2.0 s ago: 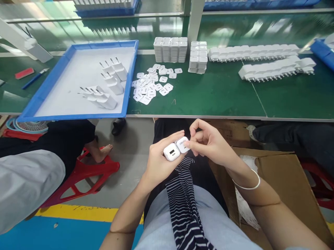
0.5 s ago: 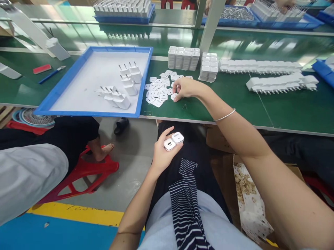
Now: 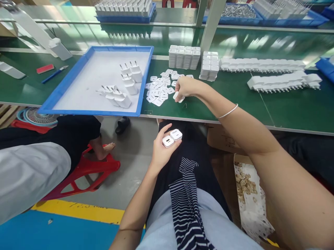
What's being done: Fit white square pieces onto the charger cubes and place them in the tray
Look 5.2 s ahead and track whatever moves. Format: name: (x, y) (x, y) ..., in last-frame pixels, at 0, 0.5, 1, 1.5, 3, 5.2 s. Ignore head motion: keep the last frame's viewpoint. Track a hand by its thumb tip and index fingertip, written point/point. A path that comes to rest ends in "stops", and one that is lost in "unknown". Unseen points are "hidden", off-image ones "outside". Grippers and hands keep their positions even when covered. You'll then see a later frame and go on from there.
pair of white charger cubes: (172, 138) (179, 135) (182, 138) (184, 139) (182, 140) (107, 69)
white square cover piece: (177, 96) (185, 112) (202, 119) (184, 144) (180, 146) hidden
white square cover piece: (177, 97) (183, 114) (186, 119) (179, 115) (180, 118) hidden
left hand: (183, 141)/(172, 125) (189, 141)/(185, 124) (192, 140)/(190, 125) (195, 142)/(184, 120) (187, 143)/(184, 124) (140, 46)/(124, 30)
right hand: (173, 104)/(178, 97) (178, 120)/(180, 114) (204, 122)/(204, 123) (186, 145)/(189, 141) (181, 140)/(193, 131) (247, 78)/(267, 74)

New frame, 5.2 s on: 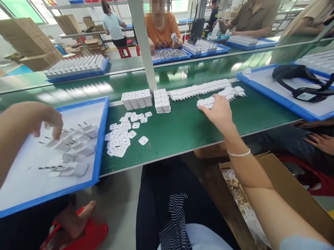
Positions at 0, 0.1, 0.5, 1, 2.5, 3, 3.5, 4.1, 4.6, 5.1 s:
pair of white charger cubes: (205, 103) (205, 103) (201, 107) (162, 177) (155, 203) (156, 202) (156, 203) (151, 200) (144, 195) (143, 190)
white square cover piece: hidden hidden (140, 142) (156, 160) (163, 196) (161, 194) (161, 194) (157, 193) (149, 189) (148, 184)
white square cover piece: (143, 140) (143, 140) (143, 140) (143, 140) (143, 140) (143, 140) (143, 140) (143, 140) (146, 143) (151, 141)
right hand: (196, 109)/(208, 103) (196, 106)/(211, 99) (195, 112)/(207, 103) (159, 194)/(172, 171) (166, 197)/(161, 190) (163, 197)/(166, 186) (160, 199)/(178, 182) (155, 199)/(170, 181) (149, 145)/(151, 141) (151, 145)/(151, 141)

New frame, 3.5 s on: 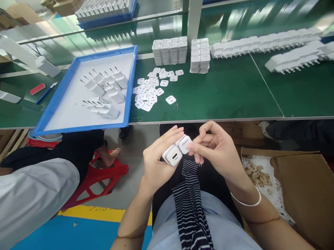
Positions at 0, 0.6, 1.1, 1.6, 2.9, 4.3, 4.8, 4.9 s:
pair of white charger cubes: (178, 151) (173, 148) (164, 144) (163, 141) (176, 148) stops
white square cover piece: (185, 144) (179, 143) (170, 140) (168, 137) hidden hidden hidden hidden
white square cover piece: (171, 99) (171, 99) (170, 100) (175, 100) (174, 152) stops
left hand: (183, 150)/(187, 135) (186, 150)/(182, 134) (175, 148)/(170, 131) (173, 145)/(168, 130) (185, 146)/(185, 132) (186, 147)/(185, 134) (184, 145)/(185, 134) (184, 145)/(185, 134)
right hand: (185, 147)/(204, 139) (178, 146)/(195, 137) (173, 103)/(175, 99) (174, 105)/(175, 99) (175, 154)/(177, 147) (173, 154)/(180, 146) stops

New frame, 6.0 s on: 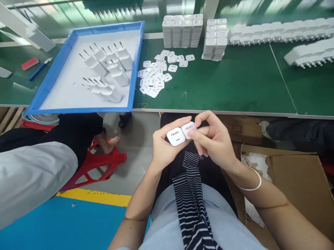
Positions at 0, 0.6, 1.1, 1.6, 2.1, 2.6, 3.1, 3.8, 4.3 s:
pair of white charger cubes: (182, 134) (174, 135) (119, 115) (70, 97) (74, 103) (89, 105) stops
white square cover piece: (189, 130) (180, 131) hidden hidden hidden hidden hidden hidden hidden
pair of white charger cubes: (120, 58) (120, 58) (120, 58) (120, 58) (120, 58) (120, 58) (120, 58) (120, 58) (120, 67)
pair of white charger cubes: (110, 93) (110, 93) (110, 93) (110, 93) (108, 100) (107, 104) (105, 101) stops
white charger cube: hidden hidden hidden hidden hidden (87, 87) (100, 90) (114, 96) (117, 97)
white charger cube: (121, 76) (121, 76) (121, 76) (121, 76) (121, 76) (121, 76) (118, 82) (123, 95) (123, 95)
left hand: (195, 138)/(192, 121) (180, 138)/(183, 124) unknown
right hand: (183, 133)/(197, 129) (168, 144)/(180, 130) (196, 123)/(195, 121) (160, 121)/(160, 112) (97, 97)/(90, 88) (101, 105)/(98, 102) (115, 82)/(104, 70) (111, 62)/(106, 46) (112, 72)/(110, 61)

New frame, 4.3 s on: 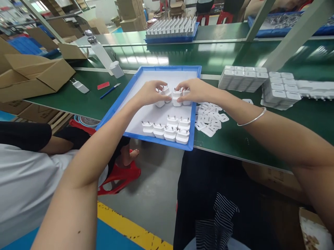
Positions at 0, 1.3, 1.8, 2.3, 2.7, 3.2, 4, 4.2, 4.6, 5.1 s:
pair of white charger cubes: (163, 96) (157, 117) hidden hidden hidden hidden hidden hidden hidden hidden
pair of white charger cubes: hidden outside outside outside (285, 161) (216, 172) (203, 171) (204, 170) (220, 171) (273, 160)
white square cover piece: hidden hidden hidden hidden hidden (229, 98) (228, 106) (229, 105) (236, 104) (298, 140)
white square cover piece: hidden hidden hidden hidden hidden hidden hidden hidden (234, 106) (283, 141)
pair of white charger cubes: (182, 97) (179, 116) hidden hidden hidden hidden hidden hidden hidden hidden
left hand: (171, 100)/(167, 87) (146, 97)/(159, 103) unknown
right hand: (178, 102)/(175, 92) (171, 104)/(174, 111) outside outside (261, 179)/(304, 149) (230, 97)/(229, 91) (227, 105)/(229, 98) (223, 109)/(227, 101) (233, 109)/(237, 104) (288, 147)/(280, 137)

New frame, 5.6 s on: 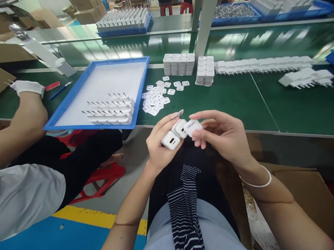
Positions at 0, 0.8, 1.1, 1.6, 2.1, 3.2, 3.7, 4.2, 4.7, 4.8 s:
pair of white charger cubes: (176, 135) (179, 138) (180, 139) (177, 142) (173, 142) (181, 147) (183, 147) (183, 147) (184, 149) (185, 150)
white square cover piece: (193, 128) (186, 131) (187, 133) (184, 137) (179, 139) (191, 147) (192, 148) (192, 148) (194, 150) (194, 150)
white square cover piece: (178, 114) (180, 118) (182, 120) (184, 124) (189, 117) (176, 146) (175, 147) (176, 147) (180, 149) (181, 150)
left hand: (184, 135)/(182, 120) (185, 137)/(186, 123) (184, 138)/(186, 125) (187, 143)/(187, 129) (185, 151)/(180, 132) (194, 160)/(190, 145) (195, 159)/(193, 142) (195, 157)/(191, 145) (195, 157)/(192, 149) (195, 157)/(191, 151)
right hand: (192, 133)/(191, 118) (186, 137)/(188, 118) (185, 138)/(191, 121) (182, 130)/(182, 128) (191, 121)/(192, 122) (175, 144)/(174, 141) (175, 148)/(174, 145) (174, 145)/(175, 144) (180, 146)/(185, 150) (180, 148)/(187, 151)

